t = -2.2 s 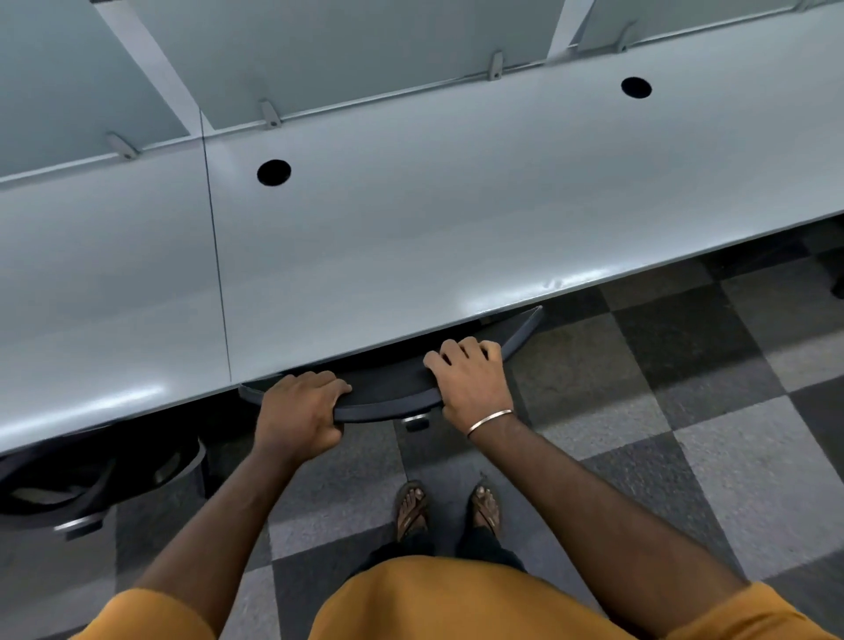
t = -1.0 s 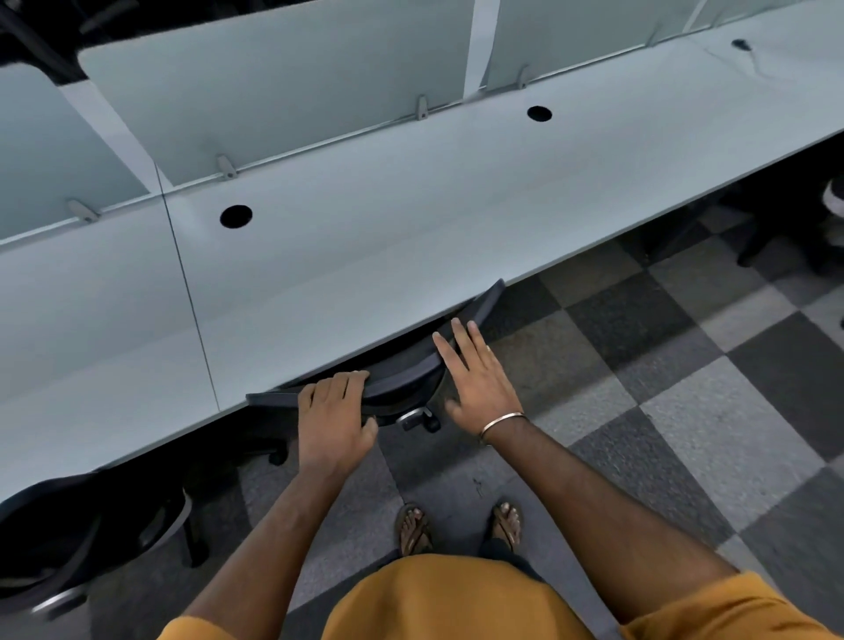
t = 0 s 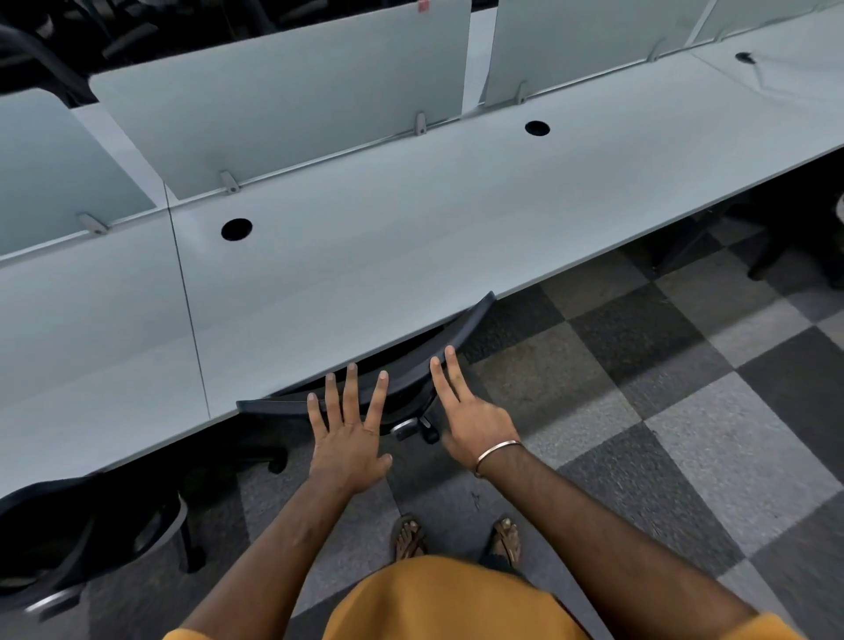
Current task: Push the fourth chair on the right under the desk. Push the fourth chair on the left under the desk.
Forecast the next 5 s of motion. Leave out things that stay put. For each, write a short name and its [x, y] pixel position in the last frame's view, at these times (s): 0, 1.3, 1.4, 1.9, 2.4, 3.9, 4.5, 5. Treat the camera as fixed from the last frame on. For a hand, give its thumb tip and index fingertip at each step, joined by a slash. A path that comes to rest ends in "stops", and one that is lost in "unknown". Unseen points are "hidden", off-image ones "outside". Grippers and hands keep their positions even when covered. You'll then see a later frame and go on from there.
black mesh office chair: [820, 218] [820, 218] [820, 218] [820, 218] [820, 218] outside outside outside
left hand: [397, 452]/[377, 372] [689, 440]/[697, 390] [709, 432]/[716, 382] [760, 348]/[770, 315] outside outside outside outside
right hand: [450, 427]/[440, 355] [796, 489]/[794, 484] [815, 488]/[813, 485] outside outside outside outside outside

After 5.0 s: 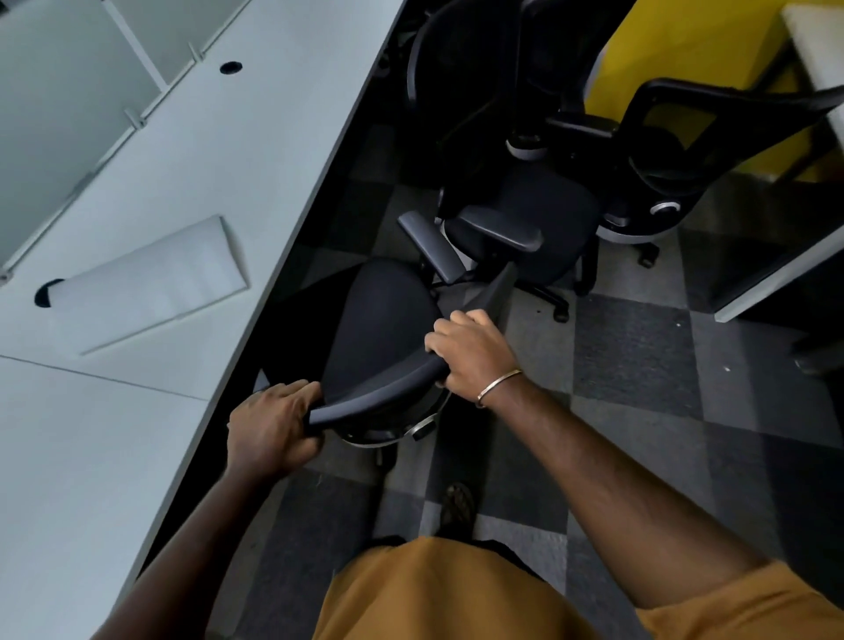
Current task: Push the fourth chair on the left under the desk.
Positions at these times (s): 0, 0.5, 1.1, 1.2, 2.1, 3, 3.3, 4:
black mesh office chair: [389, 356] [376, 435] [412, 556] [423, 580] outside outside outside outside
left hand: [316, 439]/[307, 415] [283, 576]/[280, 532] outside outside outside unknown
right hand: [445, 384]/[439, 360] [408, 567]/[425, 532] outside outside outside unknown

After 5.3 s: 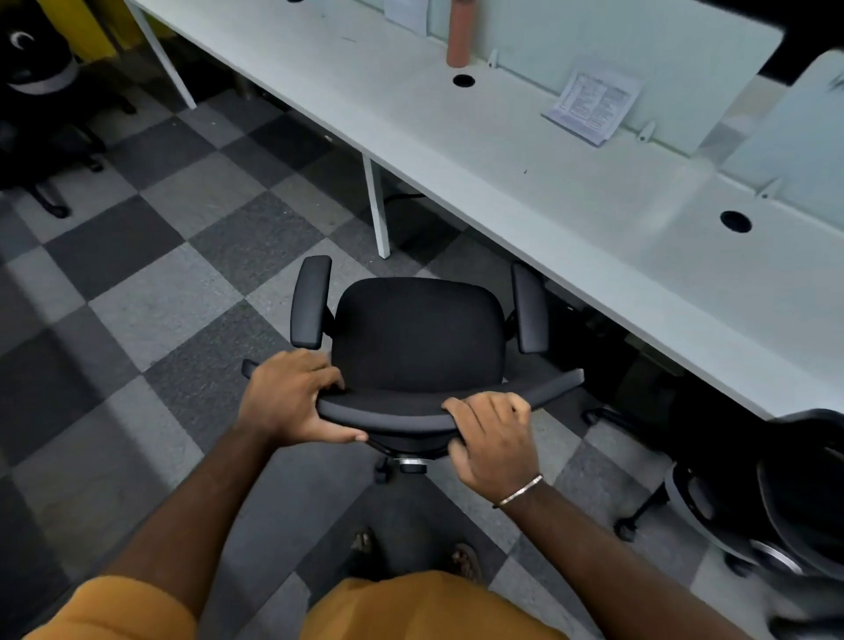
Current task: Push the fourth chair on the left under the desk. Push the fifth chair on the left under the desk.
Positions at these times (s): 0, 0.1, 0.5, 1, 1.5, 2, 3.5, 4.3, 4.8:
black mesh office chair: [417, 363] [420, 356] [436, 322] [447, 300] [425, 283] [413, 277] [394, 254] [424, 247] [424, 247]
left hand: [367, 432]/[337, 392] [362, 412]/[333, 375] [352, 327]/[338, 298] [362, 252]/[356, 232] [351, 191]/[353, 171] [319, 176]/[316, 156] [319, 147]/[322, 140] [113, 176]/[127, 183] outside
right hand: [460, 437]/[455, 404] [455, 425]/[449, 392] [420, 356]/[432, 329] [386, 270]/[419, 265] [365, 210]/[390, 209] [335, 193]/[362, 196] [356, 155]/[356, 164] [179, 183]/[181, 156] [53, 171]/[48, 142]

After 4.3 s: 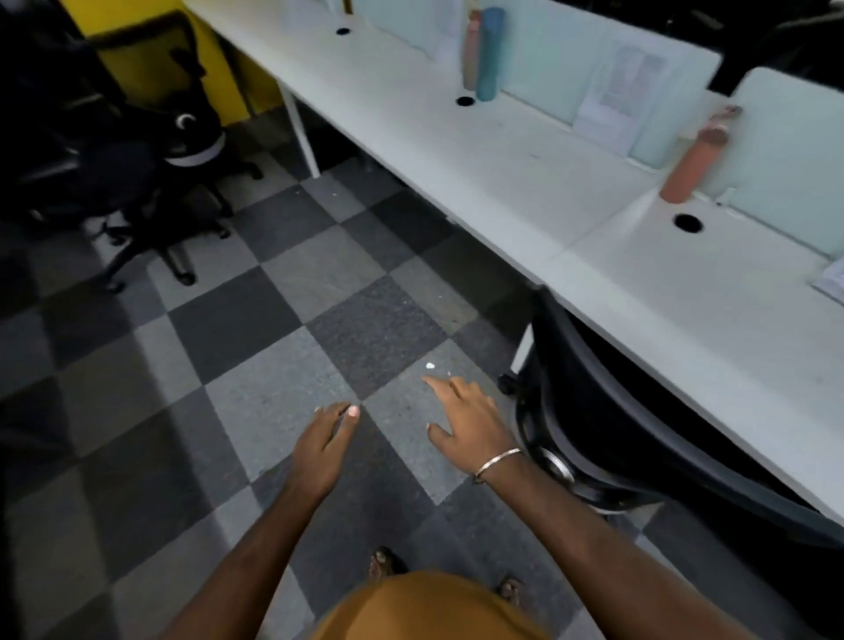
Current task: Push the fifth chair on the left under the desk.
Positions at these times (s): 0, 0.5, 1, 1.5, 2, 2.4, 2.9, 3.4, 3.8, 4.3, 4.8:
black mesh office chair: [95, 172] [95, 172] [95, 172] [95, 172] [95, 172] [95, 172] [95, 172] [82, 172] [94, 176] [86, 180] [105, 196]
left hand: [352, 413]/[357, 407] [156, 392]/[171, 401] [134, 317]/[128, 319] [73, 237]/[74, 249] outside outside outside outside outside outside outside
right hand: [429, 425]/[427, 377] [268, 378]/[263, 334] [210, 288]/[205, 259] [140, 220]/[134, 202] [37, 181]/[38, 176] outside outside outside outside outside [5, 101]/[5, 98]

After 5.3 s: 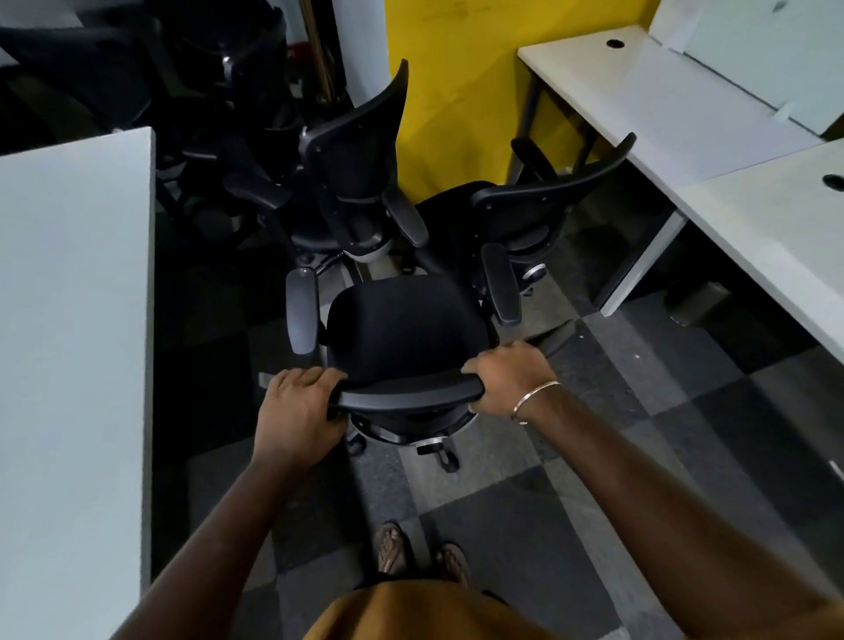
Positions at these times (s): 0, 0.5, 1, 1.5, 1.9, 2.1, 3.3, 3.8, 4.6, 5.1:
black mesh office chair: [406, 354] [412, 354] [412, 357] [408, 358] [406, 373] [402, 389] [412, 516] [481, 576] outside outside
left hand: [341, 417]/[343, 382] [350, 428]/[373, 374] [354, 457]/[388, 392] [397, 482]/[417, 413] [419, 535]/[444, 465] [421, 586]/[447, 510] outside outside outside unknown
right hand: [469, 406]/[464, 374] [455, 427]/[433, 373] [446, 443]/[436, 383] [489, 468]/[462, 402] [532, 526]/[489, 449] [542, 570]/[494, 490] outside outside outside outside

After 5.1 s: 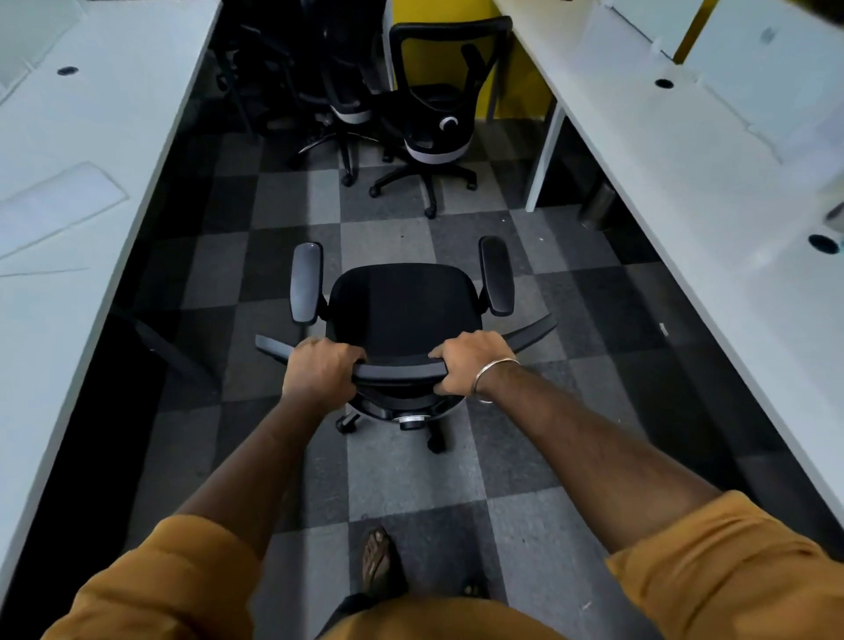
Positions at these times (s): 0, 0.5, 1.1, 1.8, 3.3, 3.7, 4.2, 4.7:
black mesh office chair: [402, 333] [481, 395] [489, 515] outside outside outside [381, 549] [425, 508]
left hand: [344, 374]/[357, 367] [408, 455]/[422, 445] [363, 604]/[392, 578] outside outside outside outside [469, 636]/outside
right hand: [438, 384]/[427, 354] [521, 453]/[508, 433] outside/[488, 609] outside outside [430, 565]/[471, 573] [453, 503]/[490, 484] [478, 440]/[498, 412]

